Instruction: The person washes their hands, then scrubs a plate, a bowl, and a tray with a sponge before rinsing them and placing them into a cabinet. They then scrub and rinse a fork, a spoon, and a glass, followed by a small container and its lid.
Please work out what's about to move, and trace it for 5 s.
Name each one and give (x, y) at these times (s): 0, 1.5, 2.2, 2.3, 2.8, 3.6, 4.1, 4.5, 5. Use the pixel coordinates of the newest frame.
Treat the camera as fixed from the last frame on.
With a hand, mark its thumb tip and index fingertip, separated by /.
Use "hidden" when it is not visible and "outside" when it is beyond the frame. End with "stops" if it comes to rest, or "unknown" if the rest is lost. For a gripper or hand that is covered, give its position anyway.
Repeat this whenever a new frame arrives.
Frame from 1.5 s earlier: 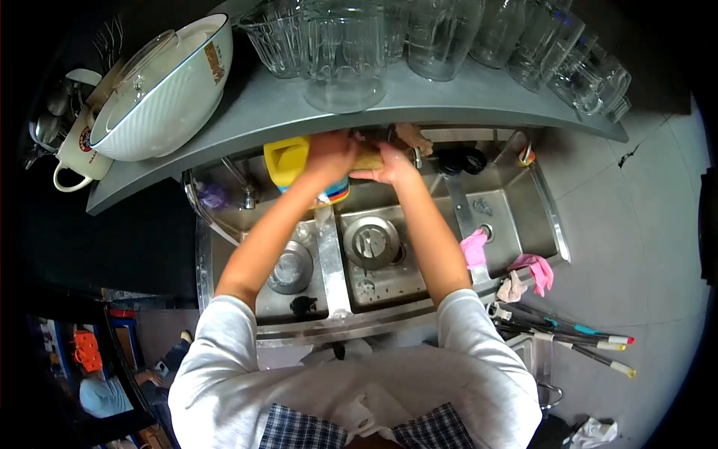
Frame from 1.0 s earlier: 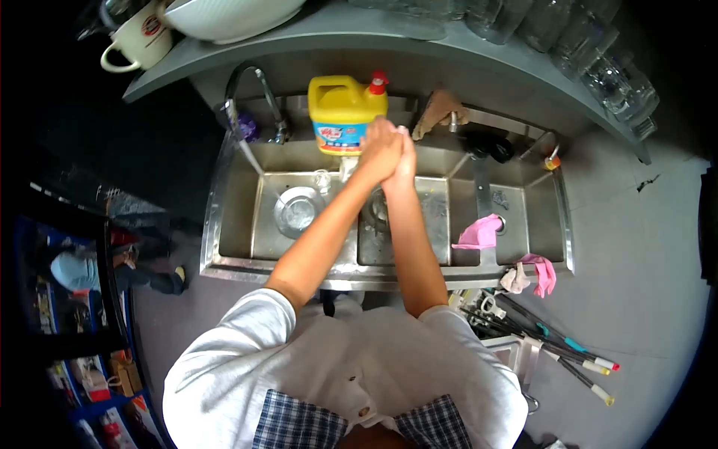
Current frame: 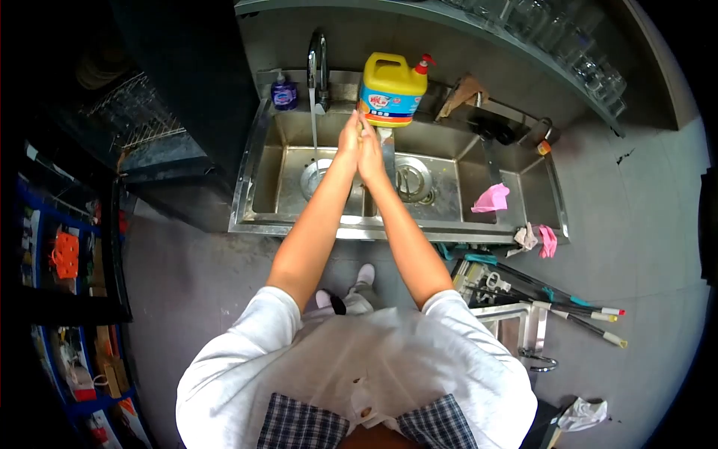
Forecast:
round stainless steel plate: (322, 181) (322, 181) (322, 181) (327, 183) (331, 180) (312, 175) (329, 158) (347, 159) (366, 157)
yellow and green sponge: (360, 126) (359, 132) (357, 170) (364, 171) (384, 185) (334, 145) (332, 179) (370, 160) (389, 160)
left hand: (353, 109)/(368, 111) (356, 116)/(358, 124) (319, 167)/(318, 166) (307, 180)/(303, 184) (315, 179)/(314, 178) (300, 186)/(297, 184) (319, 171)/(316, 168) (337, 172)/(333, 167) (355, 171)/(351, 164)
right hand: (369, 129)/(367, 114) (366, 123)/(355, 125) (357, 163)/(358, 160) (364, 164)/(367, 160) (385, 179)/(386, 176) (346, 152)/(338, 140) (344, 189)/(335, 171) (375, 183)/(366, 173) (388, 160)/(411, 154)

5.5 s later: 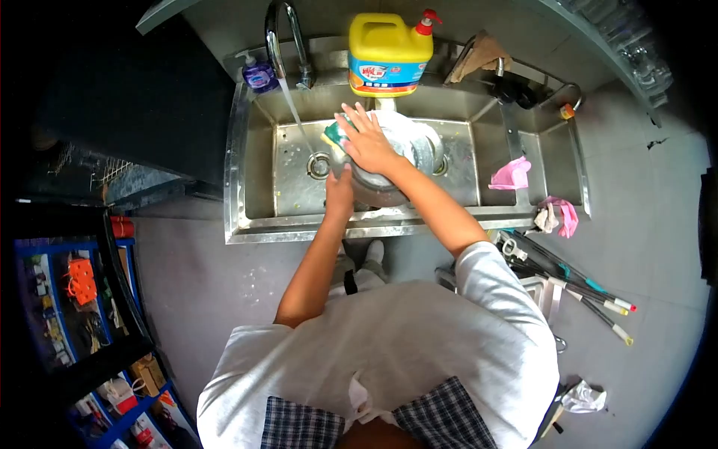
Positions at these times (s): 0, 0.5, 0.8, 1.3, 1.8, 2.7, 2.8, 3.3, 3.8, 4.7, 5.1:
round stainless steel plate: (376, 157) (374, 160) (349, 146) (326, 136) (336, 133) (373, 134) (371, 139) (415, 154) (448, 157) (408, 150) (398, 161)
yellow and green sponge: (335, 135) (369, 110) (354, 118) (312, 142) (358, 117) (358, 133) (363, 154) (416, 156) hidden hidden hidden
left hand: (348, 167)/(349, 160) (330, 152)/(336, 150) (321, 143)/(330, 134) (288, 142)/(318, 132) (309, 130)/(322, 128) (334, 135)/(339, 131) (328, 143)/(330, 140) (382, 158)/(372, 145) (399, 164)/(401, 164) (392, 156)/(417, 164) (386, 143)/(402, 145)
right hand: (347, 142)/(341, 116) (359, 122)/(363, 102) (348, 125)/(355, 107) (305, 157)/(303, 142) (351, 130)/(353, 109) (363, 160)/(362, 133) (374, 176)/(370, 154) (422, 168)/(423, 142) (473, 135)/(452, 125) (406, 100)/(394, 92) (396, 120)/(391, 109)

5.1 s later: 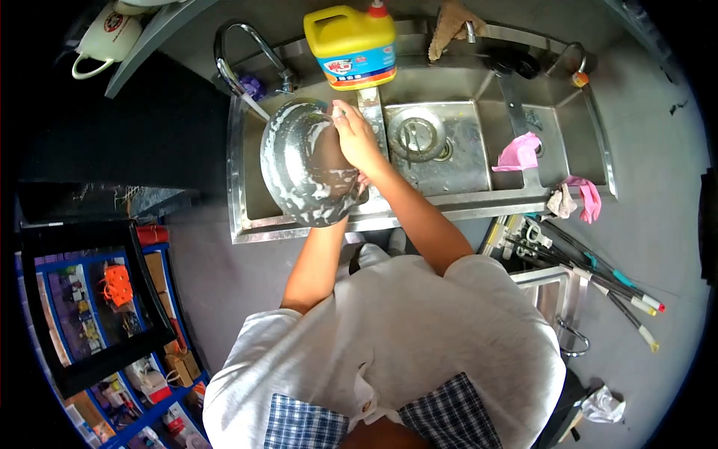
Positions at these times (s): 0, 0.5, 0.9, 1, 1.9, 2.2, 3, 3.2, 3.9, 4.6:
round stainless steel plate: (311, 162) (298, 158) (305, 156) (307, 153) (317, 155) (308, 175) (285, 139) (281, 137) (286, 144) (274, 159)
yellow and green sponge: hidden hidden hidden (332, 155) (375, 146) (370, 135) (378, 149) stops
left hand: (334, 139)/(352, 138) (307, 114)/(316, 114) (305, 120)/(314, 121) (308, 124)/(316, 122) (318, 125)/(332, 122) (297, 159)/(312, 157) (308, 153)/(295, 143) (294, 140)/(288, 126) (277, 167)/(276, 159) (272, 180)/(267, 163)
right hand: (339, 115)/(337, 104) (331, 131)/(332, 125) (339, 154)/(344, 148) (324, 156)/(331, 144) (366, 147)/(366, 135) (361, 136)/(375, 120) (289, 135)/(286, 130) (297, 137)/(294, 129) (298, 130)/(302, 122) (278, 148)/(279, 130)

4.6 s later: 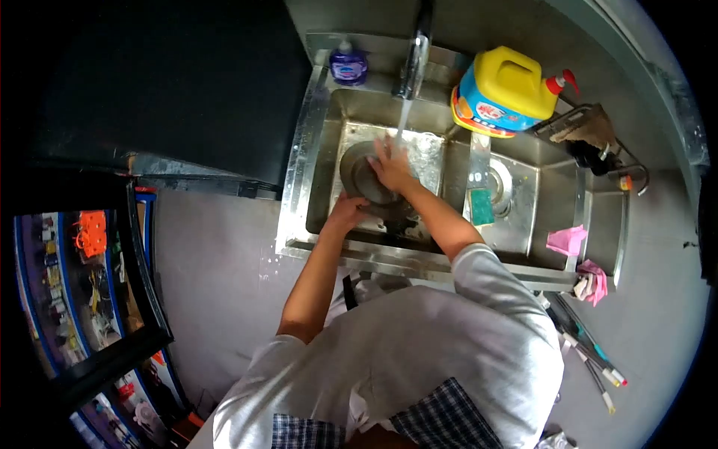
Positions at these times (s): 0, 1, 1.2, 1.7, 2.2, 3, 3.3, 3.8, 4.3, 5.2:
round stainless steel plate: (372, 176) (378, 155) (382, 153) (401, 162) (388, 151) (389, 156) (395, 158) (402, 152) (388, 156) (377, 152)
left hand: (366, 201)/(359, 175) (352, 165)/(342, 156) (351, 134)/(345, 139) (385, 154)/(375, 135) (398, 149)/(393, 141) (357, 145)/(362, 149) (373, 147)/(357, 137) (388, 147)/(378, 132) (388, 133)/(380, 124) (353, 153)/(361, 147)
right hand: (373, 159)/(379, 138) (404, 171)/(404, 163) (408, 170)/(406, 161) (421, 175)/(419, 169) (403, 159)/(401, 157) (417, 152)/(407, 155) (424, 155)/(425, 155) (424, 148)/(429, 150) (413, 152)/(409, 151) (379, 151)/(383, 129)

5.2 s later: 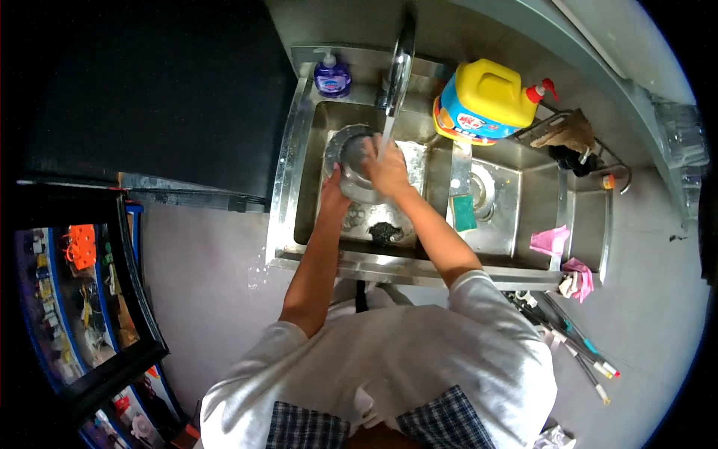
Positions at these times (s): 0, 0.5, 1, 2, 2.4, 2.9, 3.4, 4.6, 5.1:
round stainless steel plate: (361, 164) (377, 167) (374, 161) (342, 185) (332, 241) (326, 243) (390, 224) (394, 253) (308, 259)
black cabinet door with mesh glass panel: hidden hidden hidden (206, 218) (206, 218) (206, 218) (203, 223) (200, 244) (189, 274)
left hand: (339, 165)/(346, 159) (384, 187)/(391, 175) (353, 175)/(342, 171) (326, 208)/(329, 187) (303, 259)/(308, 242) (257, 270)/(243, 240) (222, 250)/(225, 245) (227, 313)/(218, 300) (196, 365)/(177, 359)
right hand: (364, 163)/(367, 142) (383, 161)/(380, 168) (394, 178)/(389, 174) (385, 102)/(391, 87) (386, 213)/(367, 165) (363, 246)/(372, 238) (422, 253)/(430, 245) (423, 277)/(439, 274) (332, 265)/(340, 259)

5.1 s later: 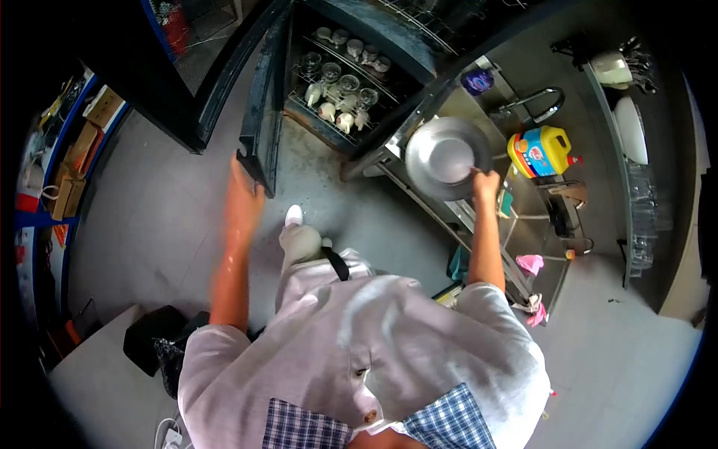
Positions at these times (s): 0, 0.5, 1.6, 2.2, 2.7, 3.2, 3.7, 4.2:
round stainless steel plate: (448, 158) (374, 109) (372, 88) (372, 86) (377, 78) (391, 75) (402, 81) (401, 78)
left hand: (259, 182)/(238, 157) (346, 135)/(361, 114) (344, 109)/(363, 91) (354, 105)/(367, 93) (363, 92)/(374, 83) (391, 89)/(397, 79) (400, 74)/(397, 78) (404, 70)/(405, 67)
right hand: (473, 168)/(475, 169) (393, 115)/(393, 118) (388, 91)/(389, 92) (374, 91)/(386, 83) (387, 81)/(395, 77) (395, 75)/(406, 72) (396, 83)/(413, 75) (394, 80)/(405, 76)

